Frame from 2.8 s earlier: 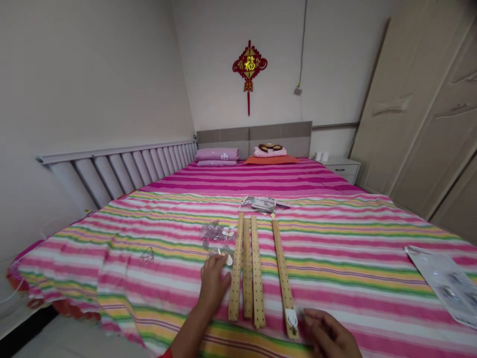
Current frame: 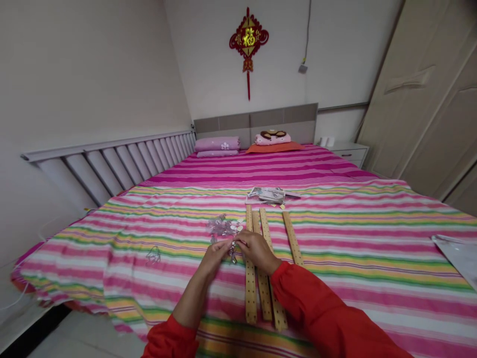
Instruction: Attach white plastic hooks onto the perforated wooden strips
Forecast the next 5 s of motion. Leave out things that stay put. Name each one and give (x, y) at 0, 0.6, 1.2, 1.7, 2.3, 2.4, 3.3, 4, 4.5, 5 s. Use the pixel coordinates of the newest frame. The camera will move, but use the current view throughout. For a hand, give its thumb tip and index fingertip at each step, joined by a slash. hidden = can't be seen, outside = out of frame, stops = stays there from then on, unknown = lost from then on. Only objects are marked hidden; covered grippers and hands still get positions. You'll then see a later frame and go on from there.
white plastic hook: (233, 244) (236, 240) (253, 246) (290, 263) (310, 272) (311, 273) (308, 283) (307, 289) (308, 289) (307, 293)
left hand: (232, 241)/(235, 241) (230, 244)/(233, 242) (246, 249)/(246, 242) (285, 265)/(287, 267) (312, 276)/(310, 267) (313, 275)/(308, 265) (308, 277)/(303, 274) (303, 280)/(303, 279) stops
right hand: (237, 241)/(230, 243) (246, 236)/(242, 240) (260, 245)/(261, 246) (294, 256)/(296, 259) (316, 268)/(310, 270) (317, 268)/(311, 272) (311, 279)/(314, 285) (308, 281)/(316, 290) stops

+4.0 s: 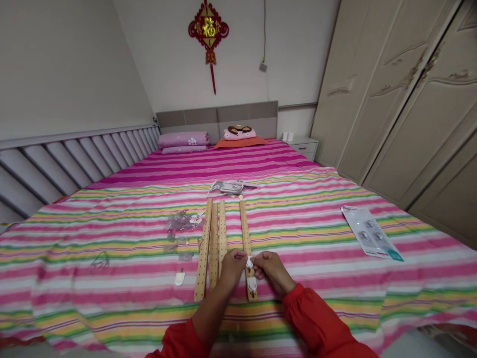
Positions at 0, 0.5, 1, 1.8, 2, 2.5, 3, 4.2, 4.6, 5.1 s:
white plastic hook: (180, 277) (180, 277) (180, 277) (180, 279) (180, 282) (184, 269) (224, 276) (247, 244) stops
left hand: (247, 258)/(247, 256) (246, 259)/(247, 257) (246, 260)/(248, 258) (184, 280)/(176, 270) (183, 278)/(178, 268) (183, 273)/(185, 258) (219, 273)/(224, 262) (247, 241)/(244, 242) stops
right hand: (249, 257)/(255, 263) (250, 257)/(254, 263) (250, 258)/(256, 262) (252, 254)/(258, 266) (253, 254)/(258, 268) (255, 254)/(259, 267) (243, 267)/(245, 274) (250, 238)/(254, 245) stops

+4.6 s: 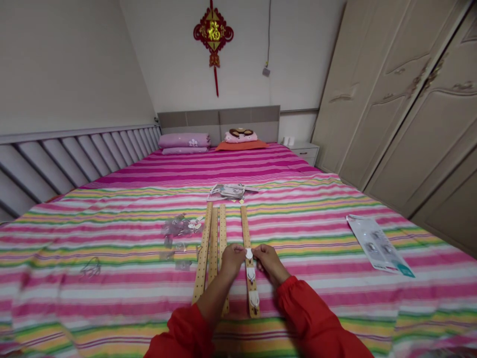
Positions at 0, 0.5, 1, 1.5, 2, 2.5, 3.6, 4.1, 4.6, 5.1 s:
white plastic hook: hidden hidden hidden hidden hidden (197, 224) (207, 226) (236, 240) (250, 244) (256, 241)
left hand: (247, 250)/(246, 252) (245, 251)/(246, 251) (243, 254)/(245, 252) (227, 241)/(229, 237) (189, 224)/(192, 228) (192, 226)/(194, 228) (206, 227)/(205, 227) (239, 235)/(234, 240) (250, 244)/(247, 246) (256, 247)/(251, 246)
right hand: (251, 248)/(256, 254) (250, 248)/(257, 254) (247, 251)/(254, 256) (250, 246)/(257, 258) (252, 245)/(259, 258) (253, 245)/(259, 258) (253, 246)/(259, 258) (255, 248)/(257, 253) (253, 248)/(256, 249) (259, 240)/(258, 244)

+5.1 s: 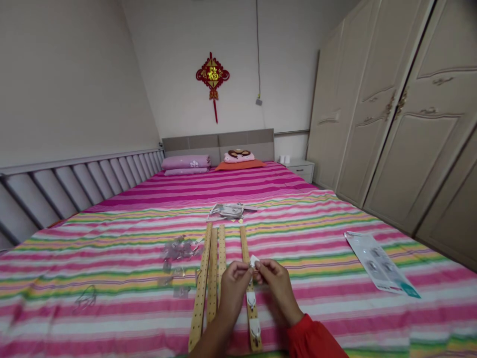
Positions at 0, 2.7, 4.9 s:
left hand: (254, 268)/(250, 268) (193, 240)/(196, 241) (249, 254)/(248, 258)
right hand: (257, 261)/(257, 265) (250, 253)/(255, 265) (248, 250)/(247, 251)

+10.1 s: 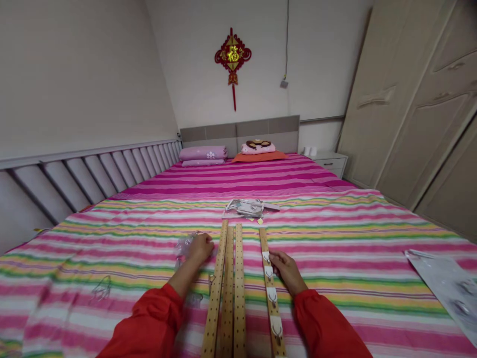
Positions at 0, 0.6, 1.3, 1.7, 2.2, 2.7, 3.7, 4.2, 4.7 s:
white plastic hook: hidden hidden hidden hidden hidden (215, 238) (269, 253) (271, 247) (270, 252)

